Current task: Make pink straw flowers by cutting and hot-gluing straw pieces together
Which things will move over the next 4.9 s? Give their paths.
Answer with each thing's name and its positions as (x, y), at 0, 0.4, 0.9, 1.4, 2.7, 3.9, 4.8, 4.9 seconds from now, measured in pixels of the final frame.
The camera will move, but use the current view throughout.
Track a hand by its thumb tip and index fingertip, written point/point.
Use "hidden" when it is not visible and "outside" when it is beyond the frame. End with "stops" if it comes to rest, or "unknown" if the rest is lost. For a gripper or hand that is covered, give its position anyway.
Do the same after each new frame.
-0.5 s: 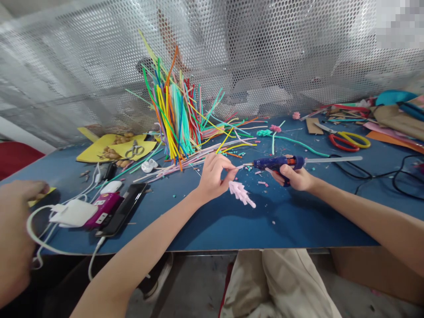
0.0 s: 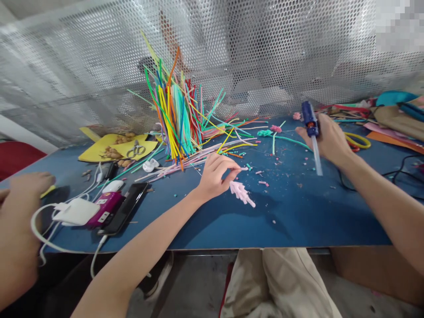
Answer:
dark blue hot glue gun: (304, 147) (316, 139) (320, 142) stops
pink straw flower on a thin stem: (240, 193) (243, 191) (251, 197) (252, 199) (246, 168) (249, 167) stops
short pink straw piece: (244, 169) (247, 173) (255, 181) hidden (264, 153) hidden hidden hidden
left hand: (238, 170)/(237, 169) (240, 172)/(243, 171) (249, 181)/(250, 178) (250, 184)/(252, 180) (242, 175)/(241, 165) (243, 172)/(244, 166) stops

